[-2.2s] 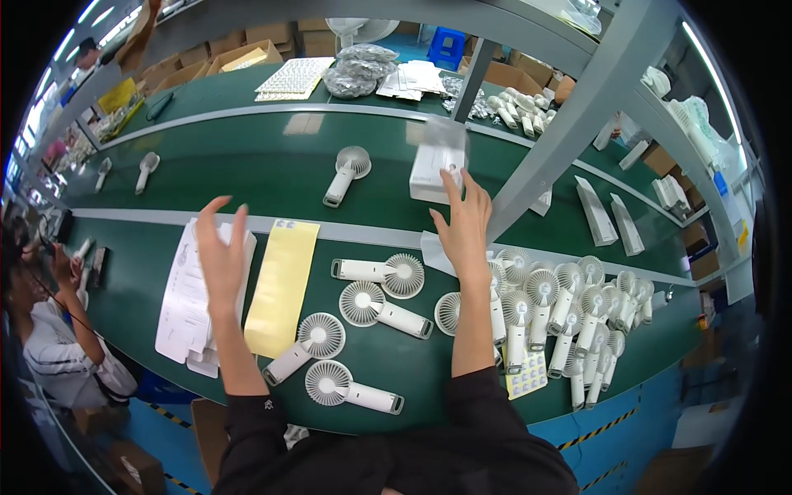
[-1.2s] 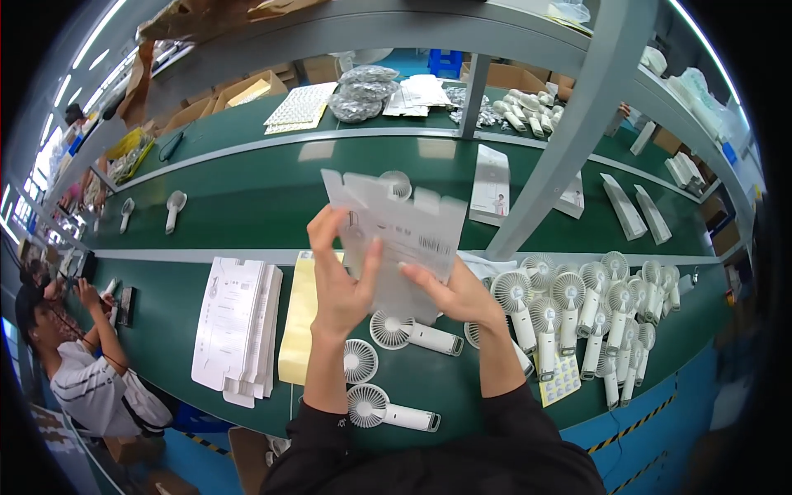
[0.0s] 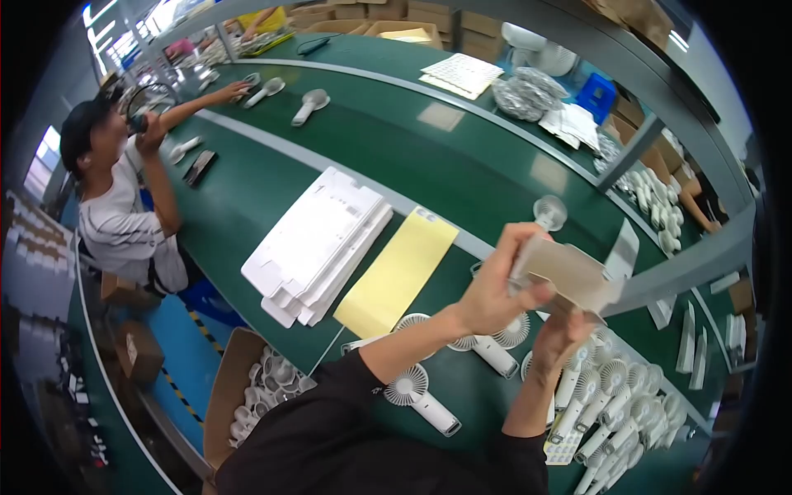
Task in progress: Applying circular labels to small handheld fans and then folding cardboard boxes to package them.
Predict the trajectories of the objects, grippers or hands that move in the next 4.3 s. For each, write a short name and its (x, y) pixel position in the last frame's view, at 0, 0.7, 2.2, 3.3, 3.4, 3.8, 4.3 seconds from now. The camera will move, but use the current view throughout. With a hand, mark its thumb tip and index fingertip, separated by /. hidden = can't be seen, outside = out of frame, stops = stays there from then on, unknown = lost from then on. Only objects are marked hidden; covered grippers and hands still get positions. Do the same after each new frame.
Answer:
white cardboard fan box: (563, 275) (539, 265) (557, 205) stops
white cardboard fan box: (309, 238) (309, 238) (309, 238) (309, 238) (309, 238) (309, 233) (510, 223)
white handheld fan: (548, 215) (548, 215) (583, 242) (514, 274) (507, 283) (513, 294) hidden
left hand: (552, 297)/(543, 232) (522, 251)/(505, 208) (525, 247)/(526, 234) (407, 179)/(400, 175) (377, 179)/(368, 174) (312, 225)/(281, 213) (486, 221)/(461, 199)
right hand: (580, 312)/(575, 262) (554, 307)/(557, 271) (558, 250)/(574, 238) (528, 301)/(534, 270) (523, 308)/(526, 281) (529, 305)/(534, 287) (540, 290)/(545, 255)

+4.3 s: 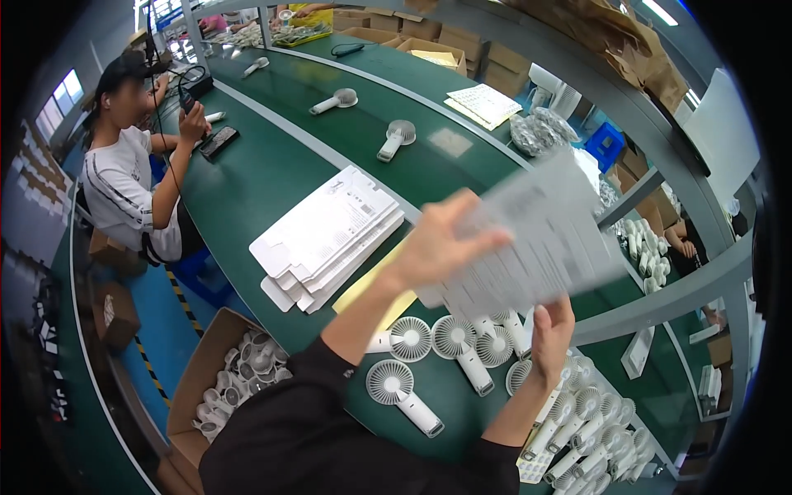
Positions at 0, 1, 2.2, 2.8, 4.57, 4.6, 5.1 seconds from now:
white cardboard fan box: (526, 241) (541, 287) (567, 302) (544, 300) (615, 278) stops
white cardboard fan box: (322, 229) (322, 229) (322, 229) (322, 229) (322, 229) (326, 229) (316, 209)
left hand: (505, 237)/(485, 215) (522, 292)/(533, 253) (550, 335)/(571, 278) (532, 288)/(541, 269) (309, 219)/(292, 193) (308, 219)/(290, 197) (334, 184)/(305, 172)
right hand: (538, 310)/(545, 280) (537, 325)/(538, 296) (602, 341)/(587, 300) (553, 338)/(571, 307) (534, 300)/(548, 282) (534, 304)/(547, 286) (537, 308)/(549, 288)

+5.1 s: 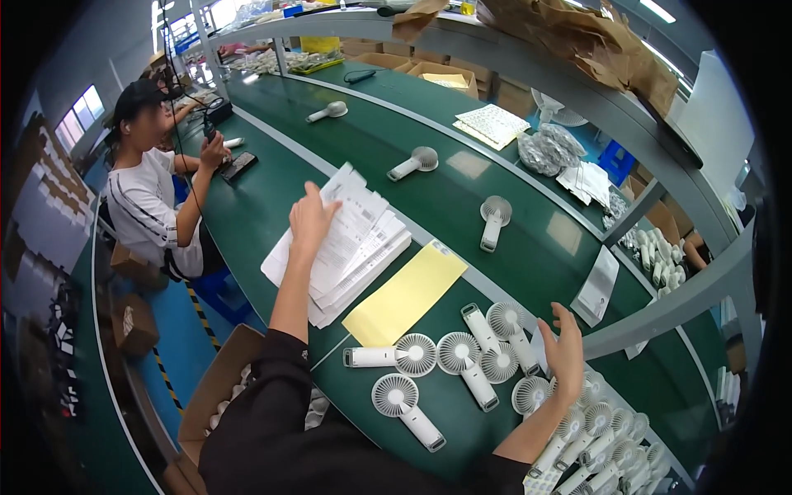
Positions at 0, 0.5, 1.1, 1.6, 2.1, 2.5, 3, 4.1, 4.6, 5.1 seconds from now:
white cardboard fan box: (328, 231) (560, 304) (547, 303) (563, 323) (565, 322) (553, 327) (538, 309) (511, 305) (543, 256) (568, 270)
white handheld fan: (494, 220) (494, 220) (494, 220) (494, 220) (494, 220) (494, 220) (494, 220) (494, 220) (494, 220) (578, 282)
left hand: (345, 208)/(318, 196) (535, 295)/(527, 256) (518, 287)/(533, 251) (530, 346)/(545, 299) (545, 349)/(564, 290) (538, 318)/(547, 301) (524, 287)/(530, 266) (523, 292)/(521, 285) (510, 270)/(509, 253) (525, 280)/(524, 273)
right hand: (542, 323)/(555, 302) (536, 331)/(545, 307) (535, 329)/(537, 305) (530, 345)/(572, 307) (587, 348)/(591, 308) (574, 327)/(588, 313) (532, 343)/(554, 313) (523, 318)/(532, 296) (537, 309)/(565, 278) (570, 304)/(582, 307)

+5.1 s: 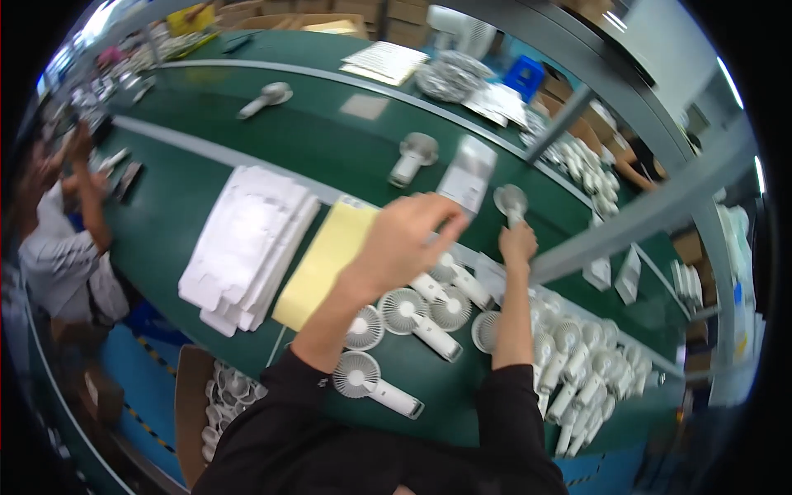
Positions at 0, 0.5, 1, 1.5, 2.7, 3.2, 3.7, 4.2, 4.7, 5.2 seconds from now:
white cardboard fan box: (241, 241) (241, 241) (241, 241) (241, 241) (241, 241) (233, 235) (456, 235) (475, 241) (500, 274) (502, 261)
white handheld fan: (512, 208) (510, 225) (496, 304) (492, 312) (491, 317) (491, 317) hidden hidden hidden hidden
white handheld fan: (413, 157) (413, 157) (413, 157) (447, 173) (488, 324) (466, 346) stops
left hand: (460, 224)/(456, 216) (471, 238)/(466, 231) (458, 234)/(451, 229) (439, 182)/(419, 165) (438, 331)/(420, 311) (225, 215)/(192, 204) (413, 223)/(387, 201) (450, 253)/(463, 208) (467, 318)/(482, 264) (481, 289)/(492, 223)
right hand: (506, 229)/(519, 230) (506, 236)/(524, 237) (481, 335)/(502, 323) (451, 346)/(481, 323) (468, 345)/(479, 330) (480, 323)/(486, 322) (462, 294)/(470, 260) (479, 284)/(473, 248) (470, 319)/(506, 249) (533, 305)/(530, 234)

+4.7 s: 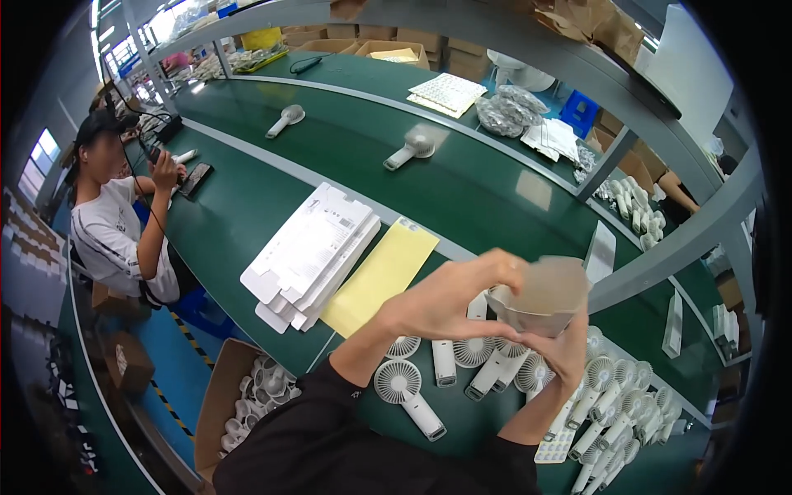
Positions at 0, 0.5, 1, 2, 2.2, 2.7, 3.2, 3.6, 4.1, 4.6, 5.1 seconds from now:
white cardboard fan box: (541, 297) (543, 283) (532, 304) (519, 293) (520, 301) (508, 268) (610, 267) stops
white cardboard fan box: (303, 250) (303, 250) (303, 250) (303, 250) (303, 250) (303, 250) (307, 247) (492, 245) (526, 273) (557, 294) (541, 290)
left hand: (506, 335)/(524, 285) (522, 311)/(537, 249) (506, 291)/(517, 265) (520, 314)/(503, 263) (518, 316)/(502, 269) (501, 308)/(485, 243) (309, 218)/(283, 204) (471, 223)/(451, 197) (499, 275)/(514, 233) (526, 335)/(540, 259) (527, 298)/(529, 258)
right hand: (511, 340)/(550, 277) (566, 325)/(572, 263) (548, 304)/(559, 285) (526, 308)/(524, 298) (516, 310)/(519, 289) (514, 314)/(545, 270) (533, 281)/(542, 267) (507, 286)/(511, 259) (514, 312)/(519, 275) (526, 331)/(565, 272) (562, 305)/(564, 278)

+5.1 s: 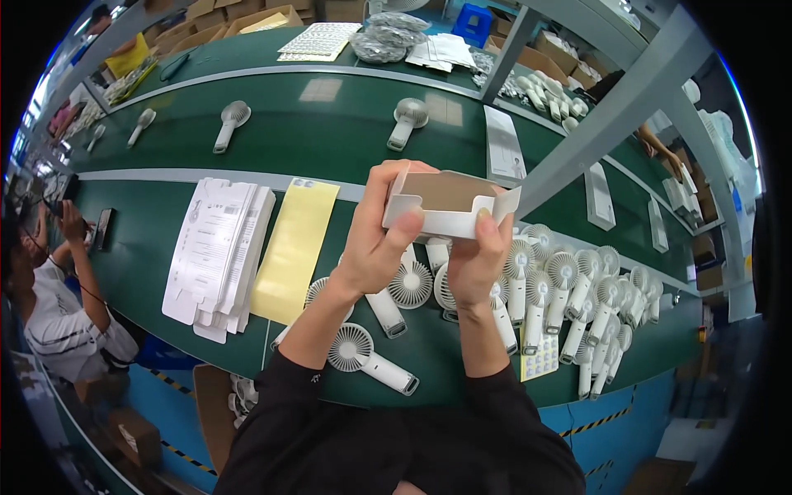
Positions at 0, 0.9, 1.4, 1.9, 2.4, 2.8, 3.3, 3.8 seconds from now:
white cardboard fan box: (448, 204) (425, 211) (417, 215) (407, 217) (384, 116) stops
white handheld fan: (407, 121) (407, 121) (407, 121) (407, 121) (461, 130) (459, 151) (428, 241) (431, 243)
left hand: (430, 219)/(421, 173) (373, 187)/(354, 149) (374, 195)/(371, 191) (392, 201)/(382, 188) (323, 164)/(307, 143) (290, 165)/(295, 162) (146, 393)/(191, 395) (55, 388)/(77, 410)
right hand: (482, 213)/(476, 182) (427, 255)/(434, 198) (423, 230)/(433, 188) (410, 248)/(413, 188) (443, 145)/(468, 138) (461, 171)/(471, 170) (444, 271)/(461, 247) (360, 173)/(366, 159)

